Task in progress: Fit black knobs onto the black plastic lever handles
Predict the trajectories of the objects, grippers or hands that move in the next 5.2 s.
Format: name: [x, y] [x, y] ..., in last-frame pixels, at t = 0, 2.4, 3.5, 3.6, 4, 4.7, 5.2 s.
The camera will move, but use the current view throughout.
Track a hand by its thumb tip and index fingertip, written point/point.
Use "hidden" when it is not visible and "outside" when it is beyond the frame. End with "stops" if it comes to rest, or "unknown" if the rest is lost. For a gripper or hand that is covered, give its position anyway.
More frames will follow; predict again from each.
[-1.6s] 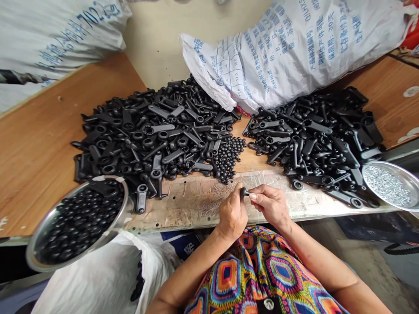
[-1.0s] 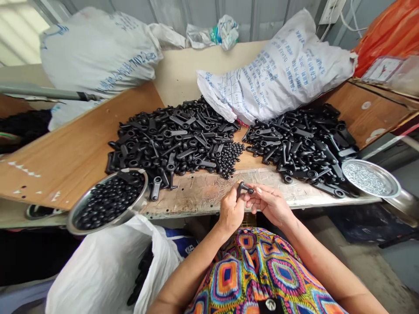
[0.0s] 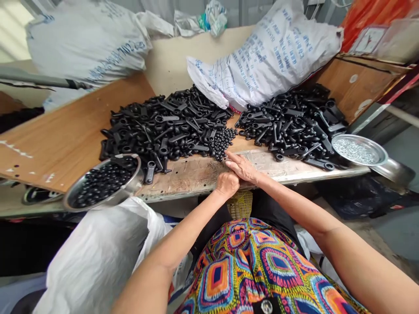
black plastic lever handle: [149, 173] [148, 169] [161, 164] [159, 165] [214, 174] [212, 161] [215, 168]
small black knob: hidden hidden hidden hidden hidden [233, 154] [241, 161]
left hand: [236, 176]/[237, 175] [178, 159]/[167, 156] [167, 161]/[153, 156] [164, 161]/[153, 157] [210, 171]/[213, 169] [213, 163]/[216, 162] [218, 165]/[218, 159]
right hand: [228, 163]/[224, 152] [330, 74]/[332, 75] [240, 143]/[238, 145] [235, 150]/[233, 153] [228, 151]/[225, 151] [234, 155]/[229, 155] [244, 161]/[238, 159]

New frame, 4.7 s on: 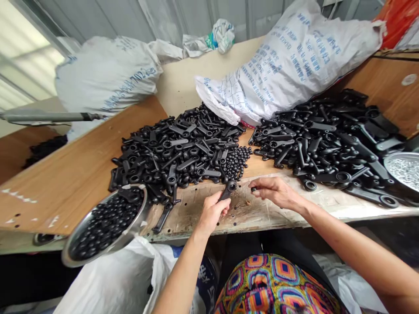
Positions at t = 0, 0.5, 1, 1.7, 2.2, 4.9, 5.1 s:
black plastic lever handle: [227, 193] [232, 201] [236, 208] [253, 223] [253, 225] [252, 235] [254, 236]
small black knob: [253, 190] [266, 205] [269, 222] [263, 214] [262, 221] [270, 232] [271, 233]
left hand: [228, 200]/[232, 197] [234, 203]/[234, 194] [237, 219]/[235, 210] [251, 219]/[254, 209] [252, 220]/[256, 213] [253, 241]/[253, 223] [253, 243]/[254, 225]
right hand: [255, 193]/[248, 191] [270, 206]/[261, 203] [271, 229]/[262, 220] [266, 210]/[261, 216] [264, 215]/[263, 223] [274, 239]/[267, 230] [270, 243]/[268, 235]

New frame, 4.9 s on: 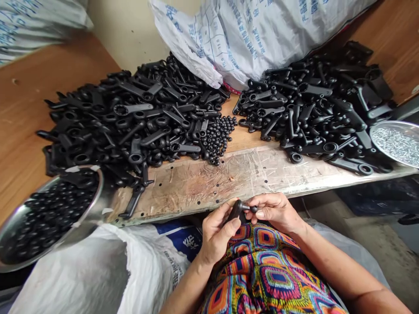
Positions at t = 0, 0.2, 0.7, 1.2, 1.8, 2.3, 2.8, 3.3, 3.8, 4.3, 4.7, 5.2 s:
black plastic lever handle: [235, 214] [236, 214] [235, 214] [232, 211] [232, 216] [237, 213] [228, 201] [219, 191] [266, 58] hidden hidden hidden
small black knob: [254, 209] [255, 211] [254, 205] [247, 204] [245, 209] hidden hidden hidden hidden hidden hidden hidden
black plastic lever handle: [133, 202] [133, 202] [133, 202] [133, 202] [133, 202] [133, 202] [133, 202] [133, 202] hidden hidden hidden [186, 181]
left hand: [235, 220]/[236, 201] [236, 222]/[237, 202] [236, 222]/[235, 202] [234, 217]/[231, 198] [233, 225]/[232, 202] [239, 220]/[241, 198] [237, 193]/[240, 184] [227, 199]/[231, 184] [153, 182]/[139, 174] [154, 176]/[145, 171] [149, 178]/[145, 172] [180, 189]/[187, 179]
right hand: [258, 217]/[251, 207] [254, 220]/[251, 212] [255, 203]/[251, 205] [247, 195]/[246, 204] [244, 199]/[248, 211] [244, 197]/[246, 207] [207, 181]/[199, 149] [228, 195]/[217, 191] [276, 39]/[280, 37] [223, 157]/[215, 149] [218, 151]/[219, 158] [237, 151]/[230, 156]

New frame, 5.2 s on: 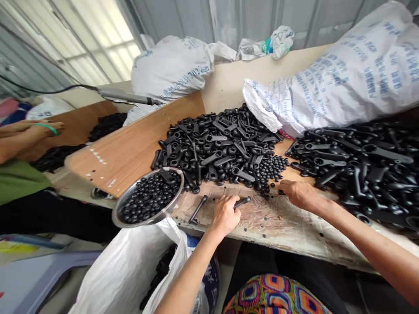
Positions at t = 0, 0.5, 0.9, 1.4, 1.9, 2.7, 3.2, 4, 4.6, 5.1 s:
black plastic lever handle: [240, 203] [249, 208] [266, 216] [265, 215] [274, 222] [276, 232] [278, 239] [288, 237] [288, 224] [274, 226]
small black knob: hidden hidden [289, 214] [287, 233] [280, 240] [281, 248] [283, 261] hidden hidden hidden
left hand: [233, 209]/[239, 202] [244, 211]/[246, 210] [271, 223]/[271, 227] [271, 214]/[271, 206] [268, 210]/[272, 206] [277, 224]/[278, 210] [278, 232]/[283, 220] [284, 224]/[288, 214] [282, 230]/[288, 223] [275, 230]/[274, 226]

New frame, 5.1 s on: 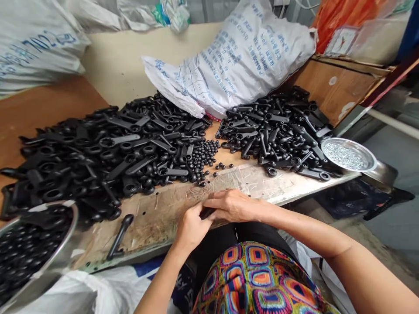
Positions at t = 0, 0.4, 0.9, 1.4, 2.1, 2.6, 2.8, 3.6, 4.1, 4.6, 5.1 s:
black plastic lever handle: [207, 212] [247, 144] [268, 125] hidden hidden hidden hidden hidden hidden hidden hidden
black plastic lever handle: [120, 236] [120, 236] [121, 228] [172, 208] [187, 192] [194, 210] [191, 207] [212, 214] [218, 220] [222, 222] [226, 203]
small black knob: hidden hidden hidden hidden [223, 201] [241, 201] [241, 206] [232, 213] [230, 211] [229, 216] hidden
left hand: [212, 214]/[213, 211] [141, 225]/[125, 213] [130, 220]/[121, 220] [178, 204]/[176, 195] [197, 191]/[196, 181] [183, 219]/[201, 208] [188, 216]/[199, 211] [217, 226]/[219, 209] [224, 226]/[223, 207] [225, 225]/[222, 205] [220, 213]/[223, 196]
right hand: [209, 217]/[201, 211] [257, 149]/[252, 146] [264, 129]/[262, 125] [234, 169]/[233, 169] [225, 206]/[220, 200] [246, 200]/[239, 197] [244, 208]/[239, 206] [232, 218]/[230, 214] [232, 211]/[228, 210] [231, 216]/[227, 215] [232, 188]/[222, 169]

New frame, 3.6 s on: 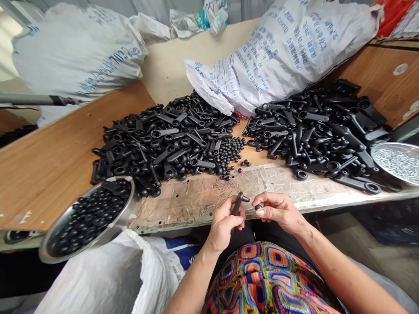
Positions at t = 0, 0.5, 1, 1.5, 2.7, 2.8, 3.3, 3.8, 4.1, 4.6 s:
black plastic lever handle: [238, 205] [242, 211] [245, 214] [250, 198] hidden hidden hidden hidden hidden hidden
left hand: [241, 217]/[244, 202] [248, 218]/[248, 201] [248, 218]/[246, 199] [244, 206]/[247, 192] [162, 196]/[153, 185] [165, 193]/[154, 185] [171, 192]/[170, 184] [165, 196]/[165, 189] [168, 205]/[174, 199] [166, 201]/[178, 189]
right hand: [257, 212]/[255, 208] [258, 206]/[254, 204] [256, 211]/[252, 209] [261, 183]/[252, 164] [292, 126]/[302, 128] [285, 132]/[293, 133] [243, 184]/[242, 183] [249, 165]/[243, 163] [251, 168]/[246, 169] [252, 169]/[252, 170]

